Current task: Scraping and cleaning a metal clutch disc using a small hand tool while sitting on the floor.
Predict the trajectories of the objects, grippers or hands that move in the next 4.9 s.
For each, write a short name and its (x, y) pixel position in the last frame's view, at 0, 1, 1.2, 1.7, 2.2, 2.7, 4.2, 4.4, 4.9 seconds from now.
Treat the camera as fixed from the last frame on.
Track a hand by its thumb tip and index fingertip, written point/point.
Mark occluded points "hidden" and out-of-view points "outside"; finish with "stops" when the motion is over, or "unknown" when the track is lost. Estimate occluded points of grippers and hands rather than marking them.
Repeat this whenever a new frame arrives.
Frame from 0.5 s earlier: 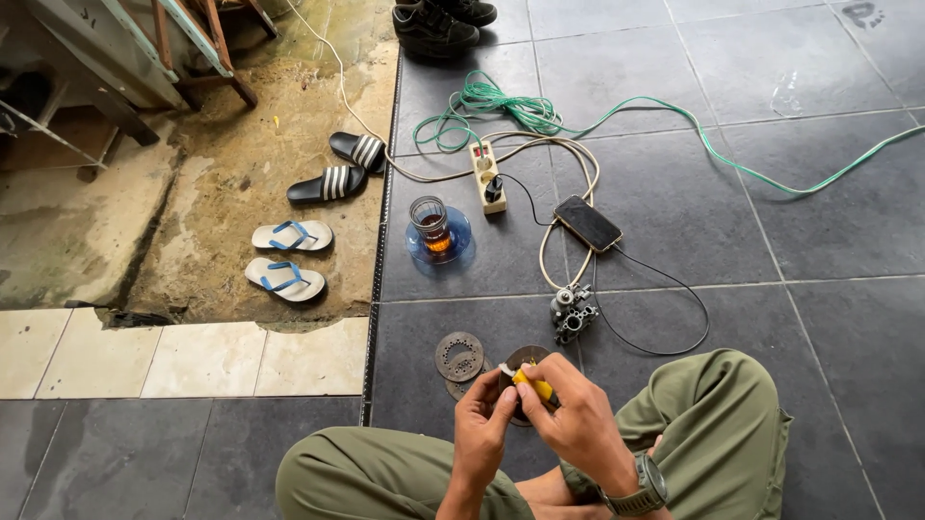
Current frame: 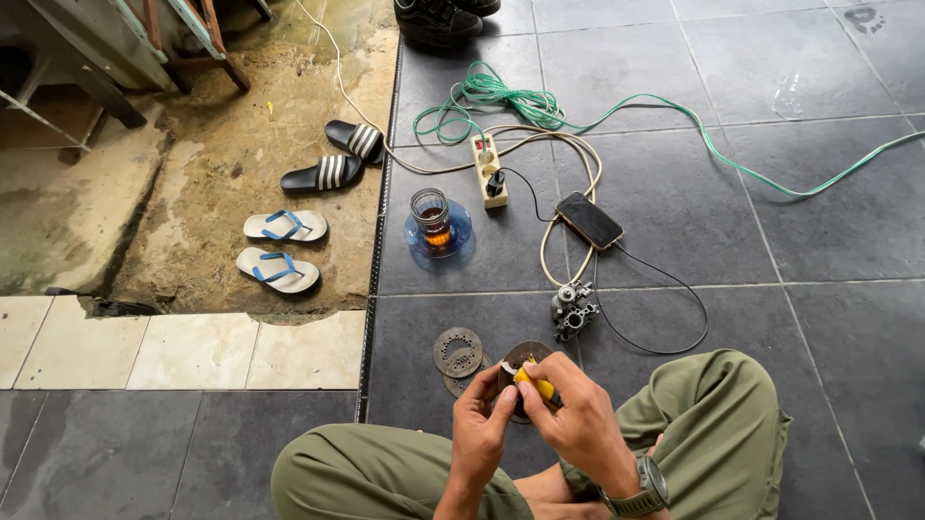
round dark metal clutch disc: (526, 377) (511, 394) (510, 391) (509, 393) (509, 388) (515, 385) stops
yellow and black utility knife: (538, 381) (521, 384) (523, 388) (529, 390) (526, 386) (522, 386) (522, 392) (524, 386) (525, 383)
left hand: (515, 395)/(515, 363) (501, 411)/(499, 380) (498, 407)/(496, 379) (497, 409)/(493, 382) (493, 402)/(490, 374) (503, 402)/(497, 371) (505, 406)/(499, 375) stops
right hand: (525, 389)/(527, 376) (510, 392)/(509, 372) (512, 397)/(513, 376) (518, 397)/(519, 376) (514, 383)/(514, 370) (511, 384)/(513, 382) (509, 390)/(511, 387) (512, 384)/(514, 382) (513, 380)/(516, 379)

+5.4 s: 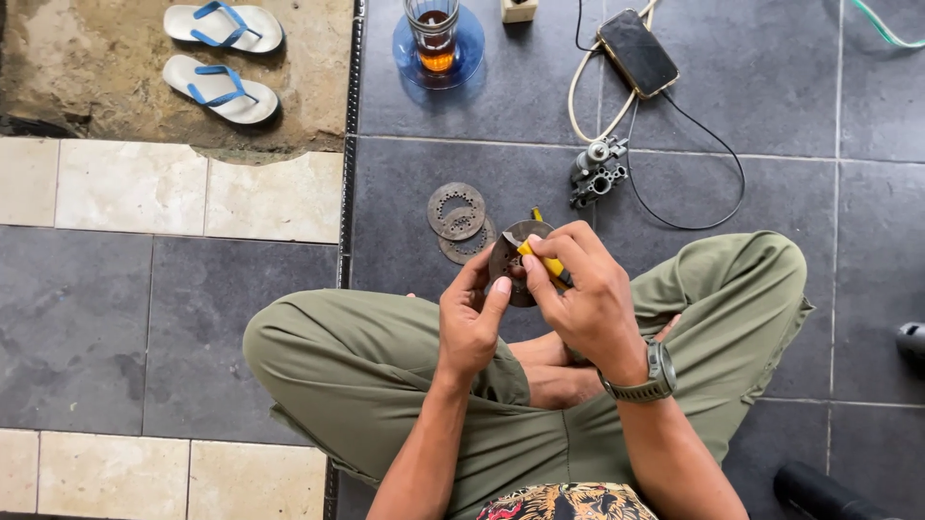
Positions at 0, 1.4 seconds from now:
right hand: (529, 256)/(530, 251) (529, 277)/(535, 244)

